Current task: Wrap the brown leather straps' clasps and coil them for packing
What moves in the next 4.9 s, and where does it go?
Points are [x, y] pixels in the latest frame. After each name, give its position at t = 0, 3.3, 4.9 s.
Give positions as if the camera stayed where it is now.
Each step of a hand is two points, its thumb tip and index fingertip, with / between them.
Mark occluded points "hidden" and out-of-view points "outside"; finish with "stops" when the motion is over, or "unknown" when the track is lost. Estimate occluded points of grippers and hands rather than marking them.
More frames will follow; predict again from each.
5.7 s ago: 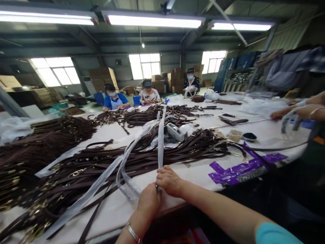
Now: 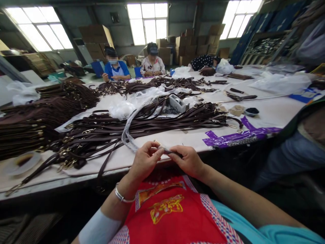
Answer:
left hand: [164, 150]/[161, 149] [157, 150]/[155, 154] [155, 149]/[154, 146]
right hand: [169, 154]/[167, 154] [177, 145]/[172, 144] [181, 154]/[178, 159]

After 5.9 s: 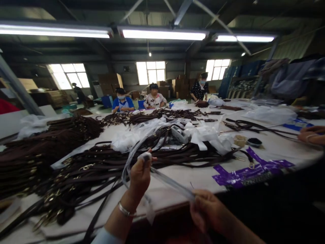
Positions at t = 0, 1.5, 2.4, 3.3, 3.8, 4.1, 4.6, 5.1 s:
brown strap in clear plastic sleeve: [162, 178] [165, 183] [174, 191] [166, 192] [173, 203] [176, 204] [176, 215] [174, 202]
right hand: [195, 198]/[193, 211] [190, 190]/[193, 201] [196, 203]/[192, 209] [174, 192]/[165, 192] [178, 210]/[179, 204] [178, 211]/[178, 201] [179, 222]/[180, 212] [188, 193]/[188, 201]

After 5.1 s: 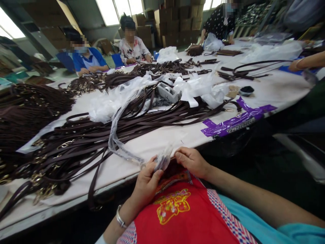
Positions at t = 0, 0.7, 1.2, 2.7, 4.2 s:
brown strap in clear plastic sleeve: [162, 162] [163, 161] [155, 157] [159, 158] [165, 166]
right hand: [176, 153]/[176, 159] [173, 160]/[176, 162] [172, 160]/[170, 162] [166, 161]/[163, 157] [165, 187]/[165, 186]

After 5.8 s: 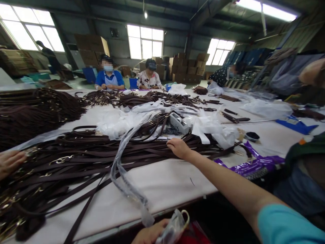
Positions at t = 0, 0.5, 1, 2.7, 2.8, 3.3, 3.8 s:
brown strap in clear plastic sleeve: hidden hidden [158, 217] outside stops
short strip of tape: hidden [165, 135] [173, 150] hidden hidden hidden hidden
right hand: [168, 146]/[167, 147] [164, 139]/[162, 138] [184, 153]/[185, 160] [179, 243]/[171, 228] outside/[177, 243] [182, 241]/[183, 243] outside/[178, 241]

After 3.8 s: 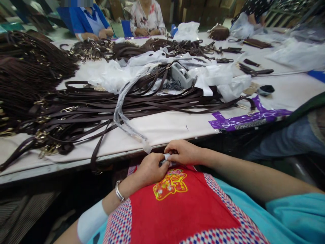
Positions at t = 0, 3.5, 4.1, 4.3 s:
brown strap in clear plastic sleeve: [166, 160] [162, 128] [161, 125] [160, 126]
left hand: [169, 161]/[166, 167] [159, 132]/[163, 135] stops
right hand: [169, 158]/[166, 157] [191, 74]/[190, 77] [186, 109]/[184, 111] [185, 107]/[183, 111]

